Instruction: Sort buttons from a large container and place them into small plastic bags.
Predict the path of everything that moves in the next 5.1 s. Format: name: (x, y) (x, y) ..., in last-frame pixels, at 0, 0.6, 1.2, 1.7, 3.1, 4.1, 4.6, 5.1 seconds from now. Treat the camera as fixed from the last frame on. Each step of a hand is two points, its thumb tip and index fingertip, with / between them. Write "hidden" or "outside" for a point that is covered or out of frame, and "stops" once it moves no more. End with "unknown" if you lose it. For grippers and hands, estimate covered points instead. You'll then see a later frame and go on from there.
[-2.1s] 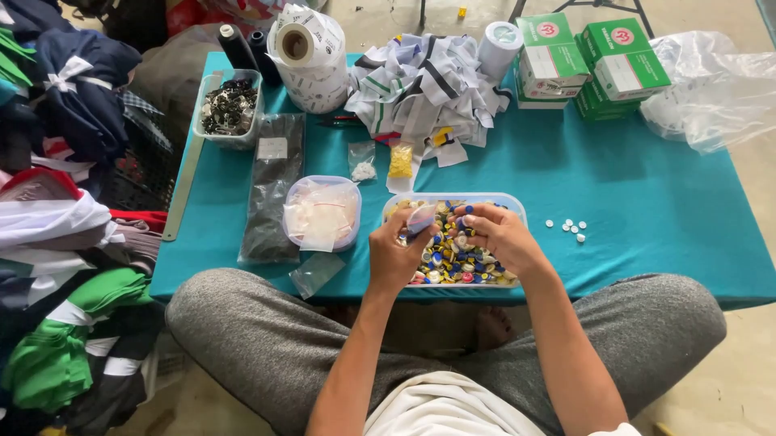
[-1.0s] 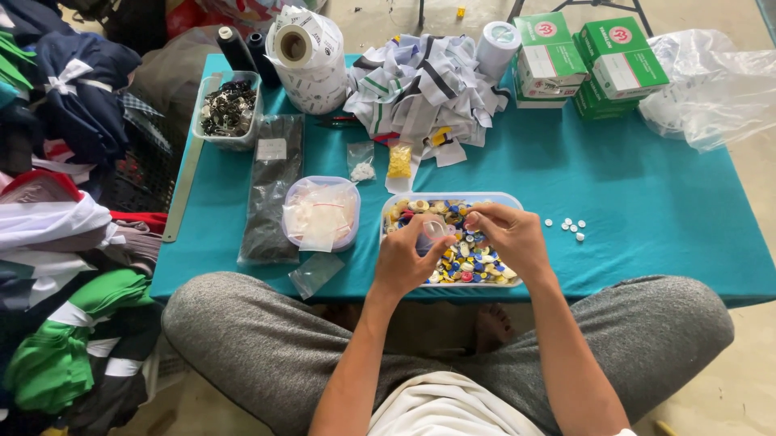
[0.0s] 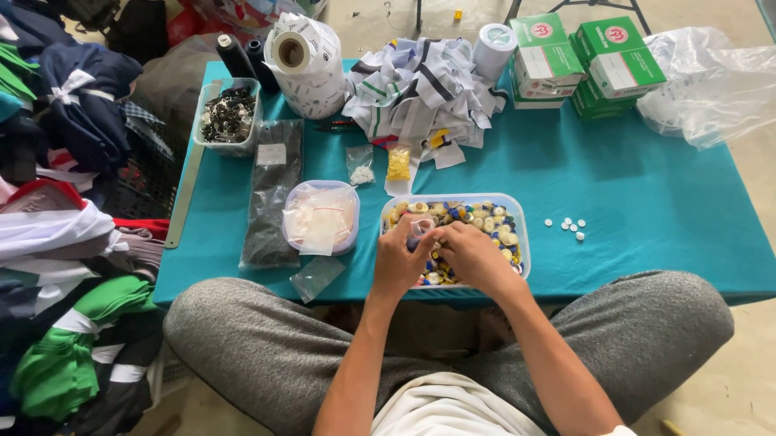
left hand: (444, 228)/(429, 229) (446, 240)/(424, 215) (440, 228)/(424, 211) (450, 238)/(439, 216) (453, 240)/(440, 232) (440, 226)/(423, 221) stops
right hand: (442, 252)/(440, 239) (460, 217)/(456, 210) (461, 226)/(458, 206) (462, 235)/(445, 226) (471, 214)/(459, 208) (465, 223)/(455, 213) (462, 226)/(456, 203) (460, 232)/(453, 207)

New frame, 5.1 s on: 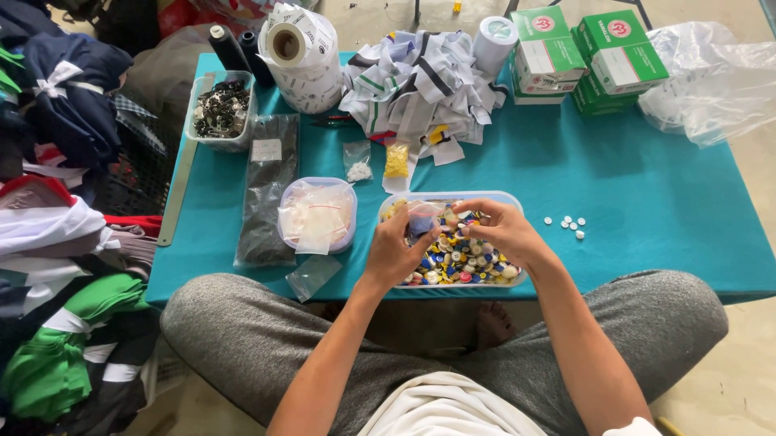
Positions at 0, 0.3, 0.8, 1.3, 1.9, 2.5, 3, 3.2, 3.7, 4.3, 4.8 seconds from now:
small clear zip bag with blue buttons: (420, 220) (421, 224) (436, 240) (432, 233) (420, 222) (415, 218) (416, 220) (417, 227) (428, 234) (435, 242) (420, 230)
handful of mixed buttons: (464, 219) (467, 218) (470, 226) (471, 219) (453, 232) (466, 214) (464, 220) (470, 222) (476, 228) (480, 233) (468, 227)
left hand: (446, 226)/(422, 225) (447, 227)/(427, 218) (462, 251)/(444, 236) (458, 246)/(441, 233) (446, 232)/(421, 229) (438, 220)/(421, 214) (440, 222)/(421, 215) (447, 231)/(429, 210) (449, 236)/(440, 227) (460, 254)/(449, 237) (448, 231)/(434, 222)
right hand: (461, 231)/(454, 206) (463, 234)/(455, 223) (460, 227)/(455, 213) (466, 213)/(459, 206) (454, 238)/(441, 226) (463, 222)/(458, 205) (459, 226)/(457, 207) (453, 228)/(453, 218) (461, 228)/(450, 220) (455, 229)/(447, 227) (429, 253)/(439, 238)

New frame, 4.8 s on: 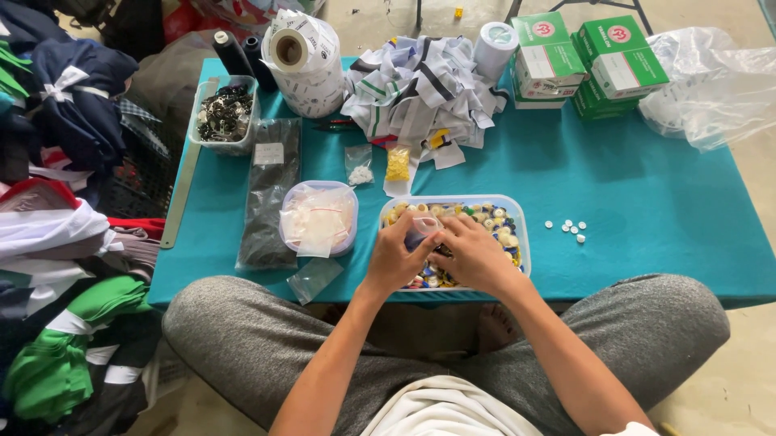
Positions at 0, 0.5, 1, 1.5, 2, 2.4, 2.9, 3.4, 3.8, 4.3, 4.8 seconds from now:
left hand: (447, 233)/(433, 225) (448, 233)/(427, 225) (443, 231)/(428, 214) (442, 228)/(428, 209) (440, 230)/(427, 208) (439, 231)/(428, 209) (439, 231)/(428, 210) (438, 231)/(428, 209) (439, 231)/(428, 210) (444, 233)/(425, 219) (450, 242)/(429, 228)
right hand: (428, 256)/(438, 241) (454, 230)/(449, 217) (466, 215)/(458, 205) (466, 219)/(456, 204) (462, 232)/(457, 205) (462, 228)/(454, 209) (473, 217)/(458, 204) (466, 221)/(452, 199) (468, 213)/(459, 210) (465, 218)/(462, 209) (474, 215)/(466, 207)

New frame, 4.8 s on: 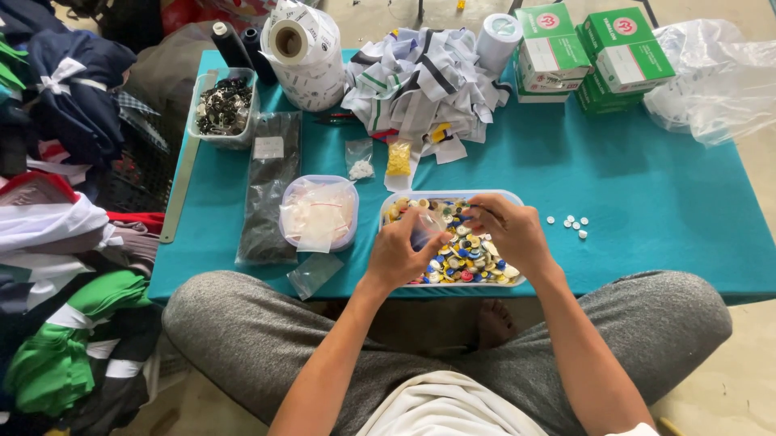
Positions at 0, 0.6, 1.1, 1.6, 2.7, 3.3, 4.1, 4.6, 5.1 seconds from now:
small clear zip bag with blue buttons: (426, 230) (438, 238) (438, 234) (430, 230) (436, 236) (435, 244) (436, 237) (420, 221) (414, 219)
handful of mixed buttons: (470, 218) (465, 226) (470, 222) (472, 220) (479, 230) (483, 241) (482, 237) (469, 227) (459, 220)
left hand: (452, 238)/(431, 223) (457, 253)/(443, 236) (452, 249)/(449, 225) (449, 244)/(438, 215) (451, 237)/(450, 231) (452, 248)/(452, 233) (454, 254)/(438, 241) (445, 227)/(419, 228) (442, 218)/(422, 220)
right hand: (476, 210)/(468, 202) (465, 223)/(453, 218) (469, 217)/(466, 214) (471, 214)/(466, 212) (458, 231)/(464, 223) (451, 234)/(444, 232) (454, 233)/(449, 231) (455, 246)/(449, 225) (462, 215)/(451, 208)

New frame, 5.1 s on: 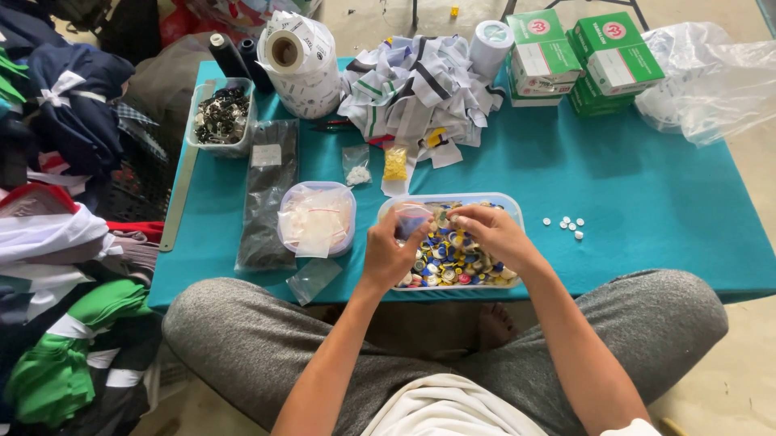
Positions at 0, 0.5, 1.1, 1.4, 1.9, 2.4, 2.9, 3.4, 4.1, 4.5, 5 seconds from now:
small clear zip bag with blue buttons: (411, 222) (410, 225) (418, 233) (421, 232) (424, 233) (426, 233) (431, 237) (426, 235) (422, 221) (415, 226) (423, 229)
left hand: (439, 220)/(420, 222) (433, 224)/(421, 209) (450, 236)/(433, 219) (450, 237)/(435, 221) (453, 237)/(439, 221) (455, 238)/(442, 221) (457, 244)/(444, 230) (456, 237)/(445, 229) (439, 233)/(420, 224) (442, 232)/(415, 224) (446, 247)/(425, 229)
right hand: (459, 217)/(448, 210) (462, 235)/(447, 212) (462, 221)/(458, 217) (462, 221)/(455, 213) (468, 221)/(465, 215) (470, 216)/(458, 203) (445, 231)/(431, 225) (444, 233)/(435, 230) (459, 227)/(453, 204) (438, 244)/(421, 221) (462, 225)/(457, 208)

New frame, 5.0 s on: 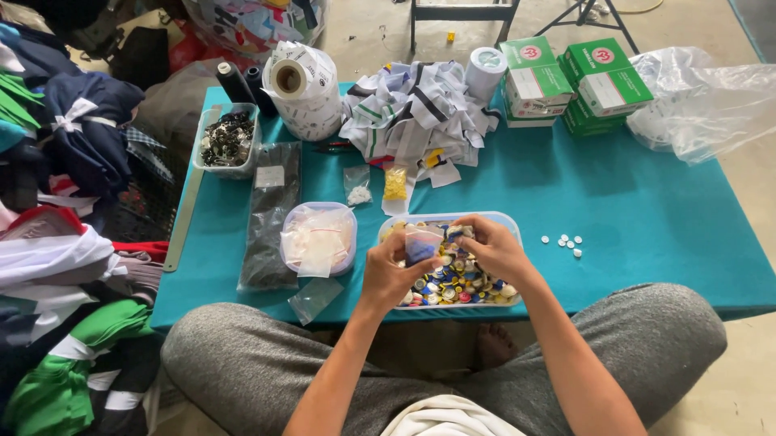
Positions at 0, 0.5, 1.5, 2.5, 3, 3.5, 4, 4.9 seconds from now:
small clear zip bag with blue buttons: (420, 246) (413, 249) (422, 252) (426, 255) (431, 262) (421, 246) (421, 243) (411, 238)
handful of mixed buttons: (461, 233) (462, 237) (472, 228) (474, 240) (471, 252) (462, 246) (454, 241) (461, 235)
left hand: (443, 264)/(422, 246) (442, 252)/(426, 240) (443, 256)/(434, 251) (447, 264)/(435, 253) (455, 275)/(443, 256) (430, 258)/(431, 229) (436, 252)/(427, 237) (425, 242)/(413, 240)
right hand: (458, 241)/(453, 225) (457, 239)/(451, 226) (476, 218)/(467, 210) (456, 236)/(448, 230) (449, 252)/(440, 243) (438, 260)/(433, 243) (449, 242)/(440, 229) (465, 237)/(456, 221)

